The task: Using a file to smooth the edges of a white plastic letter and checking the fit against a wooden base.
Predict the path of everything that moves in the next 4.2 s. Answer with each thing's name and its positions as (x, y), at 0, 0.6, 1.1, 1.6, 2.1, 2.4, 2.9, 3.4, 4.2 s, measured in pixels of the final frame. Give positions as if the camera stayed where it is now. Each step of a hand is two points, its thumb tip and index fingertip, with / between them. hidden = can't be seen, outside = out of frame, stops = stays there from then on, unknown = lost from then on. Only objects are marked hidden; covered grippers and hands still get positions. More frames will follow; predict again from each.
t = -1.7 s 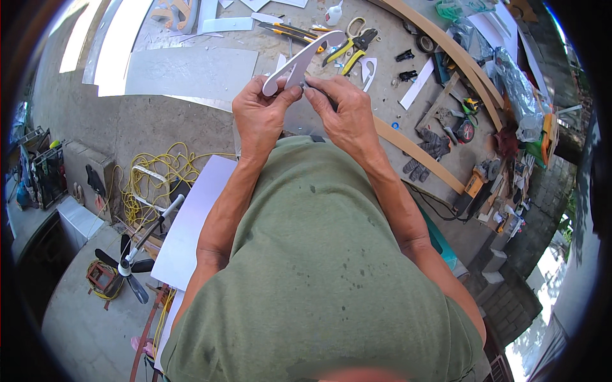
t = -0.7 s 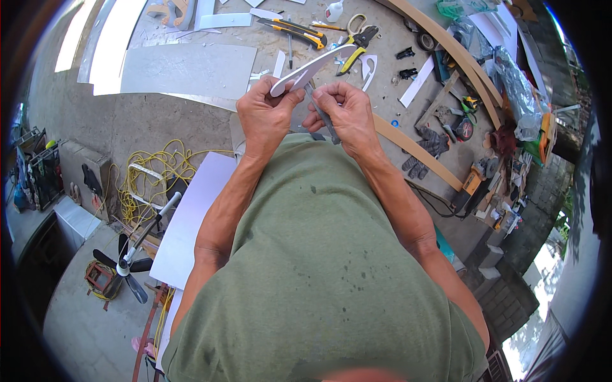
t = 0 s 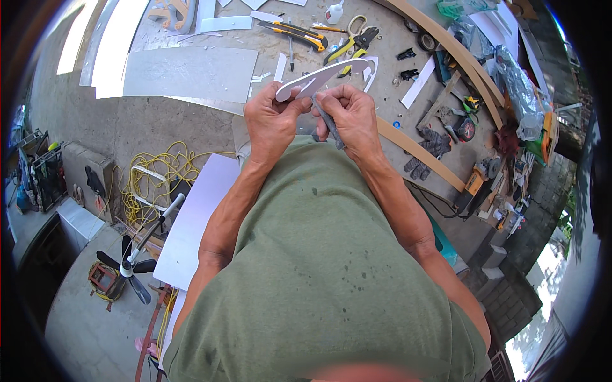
white plastic letter: (318, 78) (308, 67) (317, 76) (315, 75) (316, 76) (314, 75) (318, 77) (319, 81) (322, 82)

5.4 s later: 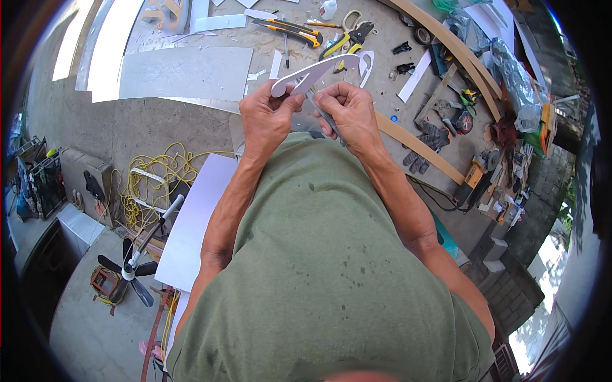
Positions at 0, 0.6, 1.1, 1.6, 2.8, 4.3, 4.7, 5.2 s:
white plastic letter: (313, 73) (303, 71) (303, 69) (303, 68) (291, 73) (301, 69) (300, 71) (293, 68)
flat gray file: (327, 117) (321, 114) (322, 116) (322, 117) (304, 92) (319, 105) (318, 107) (368, 85)
left hand: (300, 96)/(295, 91) (298, 98)/(291, 92) (297, 95)/(292, 94) (297, 94)/(292, 92) (287, 94)/(281, 85) (291, 90)/(285, 89) (290, 92)/(284, 92) (289, 99)/(287, 89)
right hand: (318, 98)/(318, 103) (314, 93)/(314, 99) (313, 93)/(314, 100) (313, 90)/(314, 96) (312, 96)/(313, 103) (310, 82)/(311, 90) (310, 81)/(312, 87) (371, 70)/(367, 67)

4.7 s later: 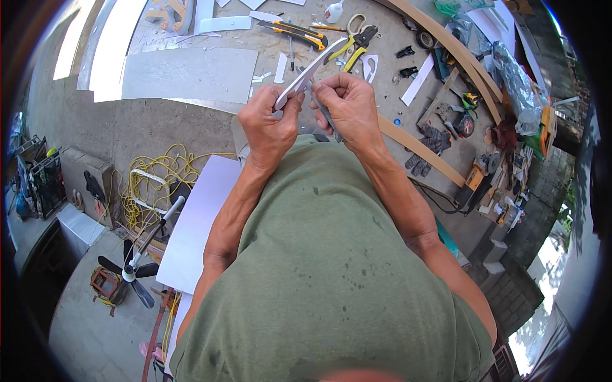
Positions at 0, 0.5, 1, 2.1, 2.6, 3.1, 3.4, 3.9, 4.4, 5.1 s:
white plastic letter: (306, 74) (299, 71) (315, 91) (289, 93) (290, 92) (295, 96) (297, 94) (301, 98) stops
flat gray file: (324, 110) (373, 88) (368, 77) (324, 123) (323, 84) (324, 83) (313, 76) (314, 78) (314, 88) (312, 78)
left hand: (296, 95)/(290, 95) (295, 101)/(293, 92) (308, 118)/(305, 106) (271, 92)/(277, 76) (275, 85)/(281, 60) (280, 87)/(288, 62) (284, 82)/(296, 64) (286, 88)/(300, 69) (290, 91)/(304, 75) (286, 91)/(299, 73)
right hand: (316, 84)/(318, 90) (377, 74)/(372, 70) (355, 70)/(355, 63) (319, 117)/(312, 121) (329, 98)/(325, 80) (331, 94)/(329, 78) (322, 95)/(323, 80) stops

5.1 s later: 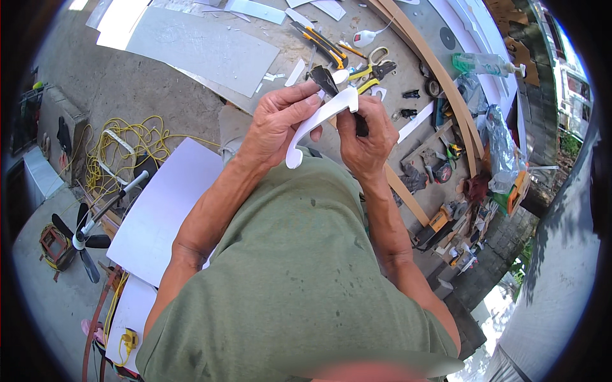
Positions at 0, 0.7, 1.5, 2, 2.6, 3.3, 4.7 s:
white plastic letter: (323, 114) (321, 112) (315, 115) (313, 113) (316, 108) (327, 115) (311, 116)
flat gray file: (338, 98) (338, 92) (327, 110) (325, 96) (350, 109) (368, 79) (360, 92)
left hand: (312, 103)/(328, 90) (311, 95)/(326, 88) (310, 94)/(323, 86) (306, 92)/(320, 85) (307, 91)/(314, 76) (315, 100)/(320, 91) (325, 109)/(326, 110)
right hand: (343, 114)/(348, 106) (342, 108)/(348, 100) (333, 120)/(337, 114) (337, 107)/(341, 99) (347, 121)/(353, 113) (346, 92)/(363, 80) (341, 108)/(342, 93)

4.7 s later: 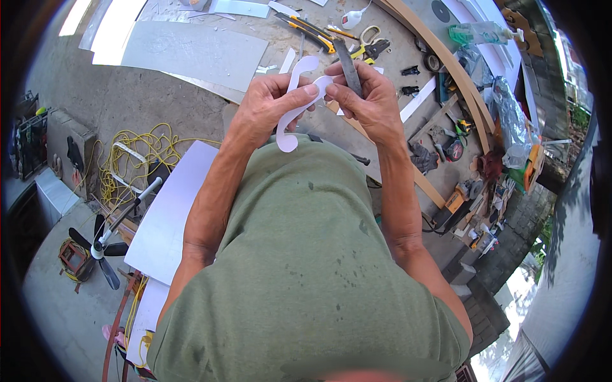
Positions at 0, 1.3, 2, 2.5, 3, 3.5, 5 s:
white plastic letter: (301, 100) (258, 68) (281, 69) (265, 51) (288, 28) (297, 20) (316, 28)
flat gray file: (347, 69) (324, 102) (324, 102) (322, 102) (353, 77) (322, 58) (332, 59)
left hand: (312, 90)/(315, 92) (250, 76)/(246, 72) (268, 79)/(270, 77) (268, 67)/(272, 62) (295, 58)/(297, 52) (309, 56)/(304, 54) (314, 63)/(311, 53)
right hand: (329, 86)/(329, 72) (279, 99)/(282, 85) (276, 90)/(277, 84) (327, 116)/(337, 104) (354, 96)/(347, 89) (318, 82)/(321, 86) (333, 74)/(330, 89)

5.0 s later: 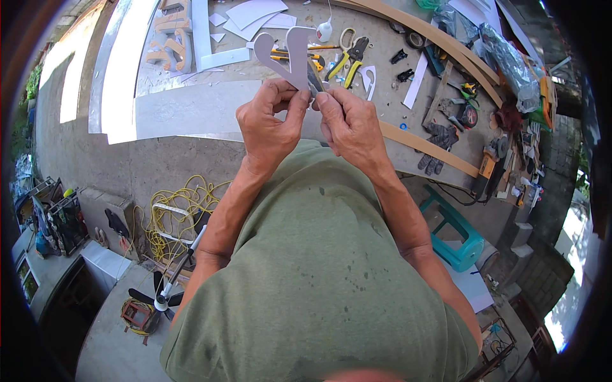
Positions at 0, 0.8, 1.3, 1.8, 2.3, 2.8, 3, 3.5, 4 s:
white plastic letter: (291, 59) (298, 71) (278, 77) (304, 89) (307, 108) (315, 113) stops
flat gray file: (317, 82) (314, 95) (335, 80) (363, 95) stops
left hand: (301, 93)/(296, 85) (302, 98)/(296, 90) (286, 105)/(282, 97) (310, 116)/(307, 113) (305, 104)/(302, 92) (308, 106)/(309, 100) (314, 111)/(316, 105) (310, 106)/(313, 100) (312, 108)/(315, 96)
right hand: (321, 98)/(325, 111) (318, 108)/(326, 116) (343, 93)/(348, 101) (309, 113)/(301, 119) (324, 120)/(315, 110) (327, 116)/(314, 122) (332, 118)/(316, 119) (325, 117)/(312, 116) (326, 124)/(312, 115)

